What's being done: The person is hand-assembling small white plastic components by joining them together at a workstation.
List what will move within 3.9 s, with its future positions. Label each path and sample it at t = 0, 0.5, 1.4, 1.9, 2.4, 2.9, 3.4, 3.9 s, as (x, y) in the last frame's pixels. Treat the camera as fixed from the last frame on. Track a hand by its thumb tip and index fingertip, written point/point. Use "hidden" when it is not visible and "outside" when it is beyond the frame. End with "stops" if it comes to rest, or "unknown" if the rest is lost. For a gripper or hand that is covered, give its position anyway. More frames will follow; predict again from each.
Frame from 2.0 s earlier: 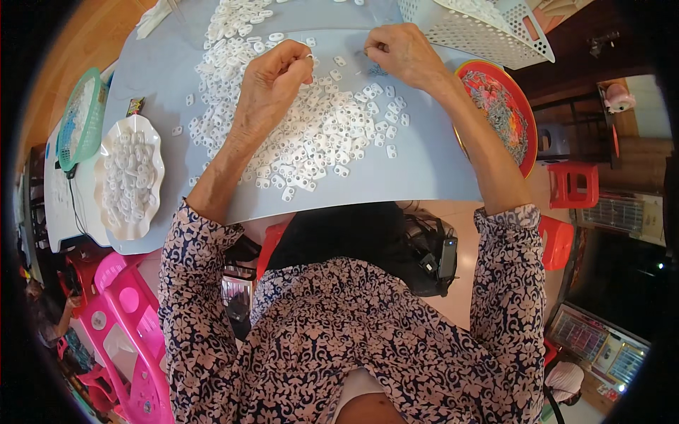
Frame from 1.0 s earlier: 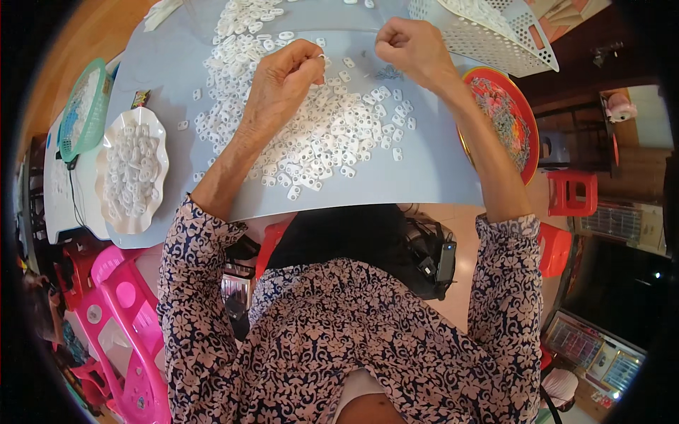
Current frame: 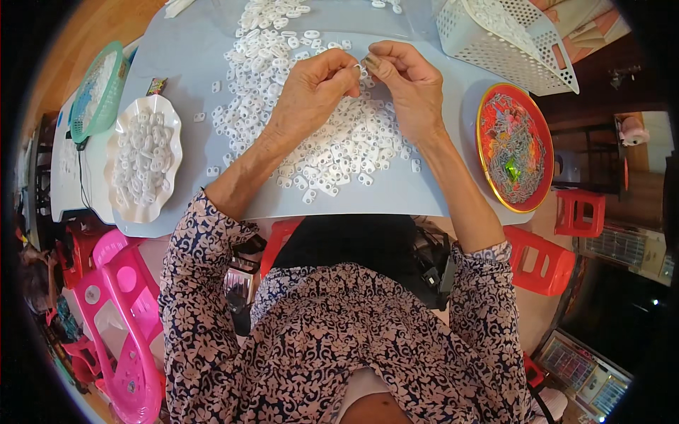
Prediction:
small white plastic base piece: (360, 67) (361, 68) (361, 66) (365, 69) (366, 72) (364, 71) (362, 66) (393, 49)
left hand: (355, 71)/(359, 77) (356, 70)/(360, 79) (358, 72)/(361, 77) (358, 71)/(362, 82) (358, 80)/(356, 87) (358, 77)/(363, 84) (358, 72)/(364, 76) (333, 38)/(336, 34)
right hand: (372, 62)/(370, 49) (372, 63)/(371, 48) (373, 62)/(369, 64) (376, 60)/(369, 66) (370, 64)/(370, 74) (374, 65)/(370, 70) (370, 66)/(366, 73) (401, 49)/(394, 48)

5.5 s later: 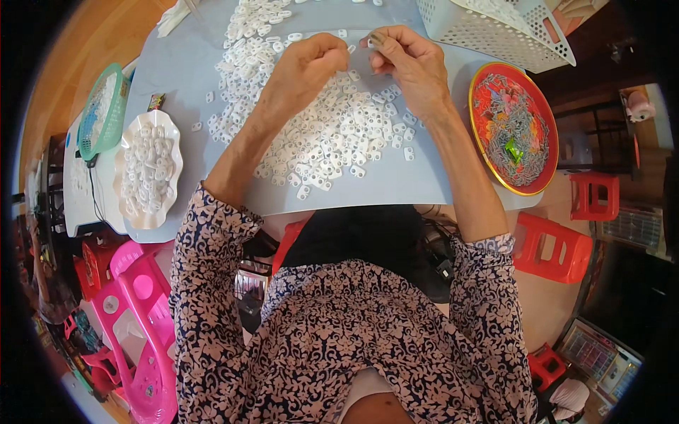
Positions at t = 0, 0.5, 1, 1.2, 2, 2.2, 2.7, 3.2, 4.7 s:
small white plastic base piece: (371, 41) (360, 48) (364, 45) (360, 47) (356, 48) (367, 44) (351, 52) (346, 55) (348, 48)
white oval plastic cover piece: hidden (357, 59) (357, 60) (354, 60) (349, 46) (355, 58) (341, 40) (341, 44) (348, 45)
left hand: (342, 59)/(341, 64) (347, 57)/(357, 71) (350, 57)/(359, 68) (345, 58)/(354, 65) (333, 47)/(346, 47) (343, 57)/(354, 65) (328, 44)/(344, 52) (331, 48)/(344, 59) (337, 48)/(343, 65)
right hand: (377, 37)/(367, 40) (368, 45)/(357, 45) (370, 43)/(361, 44) (367, 43)/(359, 44) (365, 44)/(355, 45) (373, 37)/(363, 37) (357, 53)/(354, 43) (356, 58)/(353, 42) (354, 57)/(350, 37)

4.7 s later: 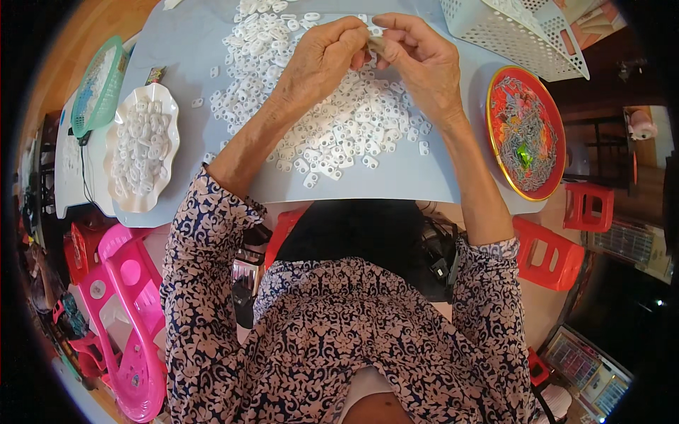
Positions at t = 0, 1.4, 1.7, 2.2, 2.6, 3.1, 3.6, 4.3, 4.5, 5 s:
small white plastic base piece: (373, 35) (376, 45) (378, 46) (381, 48) (379, 40) (378, 43) (432, 14) hidden hidden hidden
white oval plastic cover piece: (373, 32) (376, 43) (378, 44) (381, 47) (379, 38) (378, 40) (433, 13) hidden hidden hidden
small white plastic base piece: hidden hidden hidden hidden hidden hidden (401, 40) (400, 43) (403, 45) (386, 34)
left hand: (363, 33)/(365, 51) (366, 38)/(360, 54) (365, 37)/(358, 55) (368, 39)/(361, 58) (367, 39)/(362, 57) (373, 49)/(368, 58) (359, 43)/(361, 54) (343, 25)/(351, 45) (352, 32)/(357, 50) (358, 41)/(362, 54)
right hand: (379, 45)/(376, 23) (369, 56)/(378, 36) (370, 56)/(381, 38) (374, 55)/(385, 44) (379, 48)/(377, 40) (386, 44)/(378, 40) (447, 19)/(440, 18) (412, 40)/(408, 39) (410, 43)/(411, 39) (394, 36)/(389, 34)

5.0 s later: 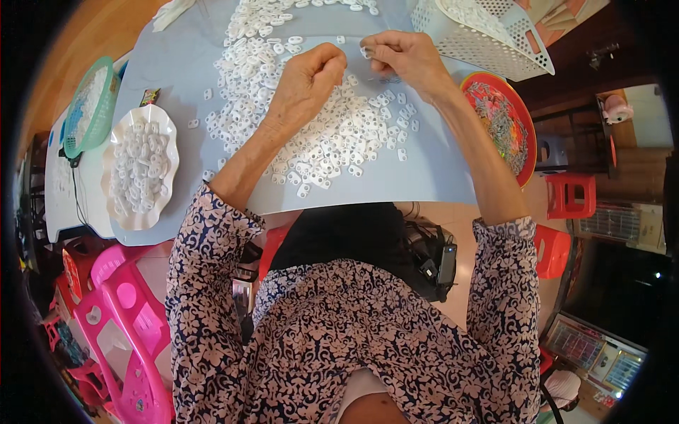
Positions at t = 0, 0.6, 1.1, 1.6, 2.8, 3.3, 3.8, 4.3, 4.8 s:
small white plastic base piece: (365, 52) (353, 60) (351, 61) (350, 60) (344, 58) (343, 58) (343, 58) (348, 58) (349, 63)
right hand: (372, 53)/(367, 51) (360, 57)/(356, 58) (358, 61)/(354, 63) (356, 60)/(356, 62) (393, 52)/(392, 49) (382, 57)/(382, 52) (381, 60)/(381, 59) (389, 64)/(396, 61) (365, 63)/(360, 55)

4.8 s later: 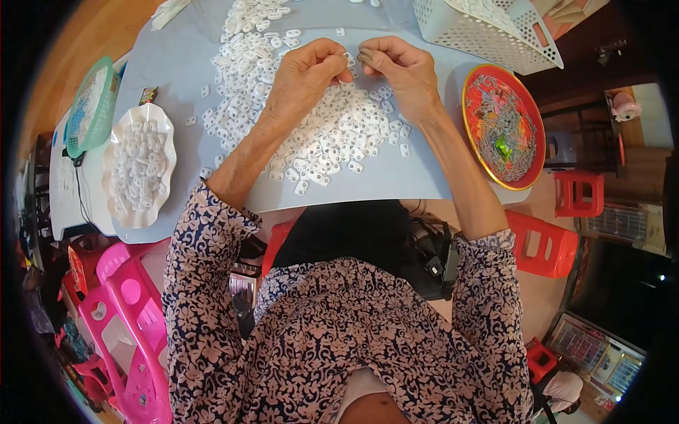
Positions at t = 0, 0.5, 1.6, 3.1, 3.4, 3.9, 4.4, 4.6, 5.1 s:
small white plastic base piece: (346, 56) (348, 58) (352, 59) (358, 58) (356, 60) (359, 59) (357, 53) (354, 51) (374, 38)
left hand: (341, 58)/(349, 62) (342, 61)/(351, 63) (344, 58)/(355, 62) (352, 63)/(355, 67) (353, 66)/(355, 72) (352, 62)/(357, 68) (352, 56)/(361, 57) (349, 55)/(359, 57) (345, 64)/(343, 59)
right hand: (363, 56)/(359, 48) (362, 56)/(358, 41) (364, 55)/(363, 38) (367, 52)/(365, 61) (361, 52)/(362, 64) (366, 51)/(363, 58) (363, 50)/(362, 52) (361, 51)/(358, 50) (378, 40)/(374, 40)

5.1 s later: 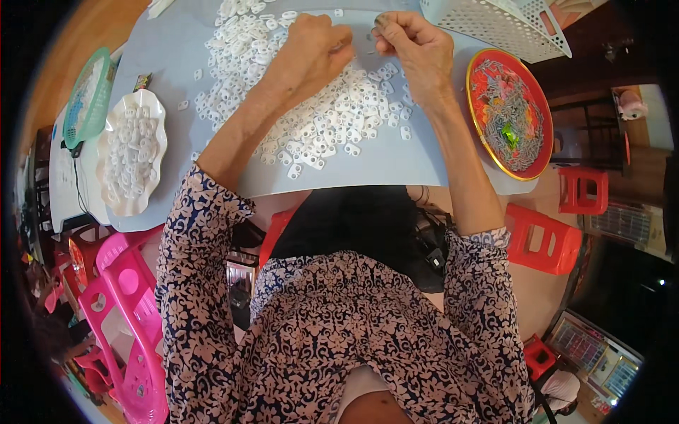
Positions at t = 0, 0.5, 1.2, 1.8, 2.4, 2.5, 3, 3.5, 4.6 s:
small white plastic base piece: (378, 21) (384, 19) (387, 21) (389, 29) (387, 30) (388, 30) (385, 25) (384, 23) (369, 36)
white oval plastic cover piece: hidden hidden hidden hidden hidden (304, 27) (360, 34) (375, 36) (356, 23)
left hand: (347, 47)/(345, 43) (333, 57)/(330, 55) (324, 2)/(328, 0) (287, 29)/(284, 27) (296, 28)/(293, 26) (298, 29)/(295, 27) (356, 39)/(355, 30) (363, 32)/(364, 39) (344, 20)/(356, 39)
right hand: (381, 23)/(378, 23) (386, 22)/(382, 23) (389, 27)/(385, 25) (390, 33)/(387, 33) (390, 35)/(386, 34) (390, 35)/(386, 35) (391, 30)/(381, 28) (391, 26)/(382, 24) (371, 42)/(368, 37)

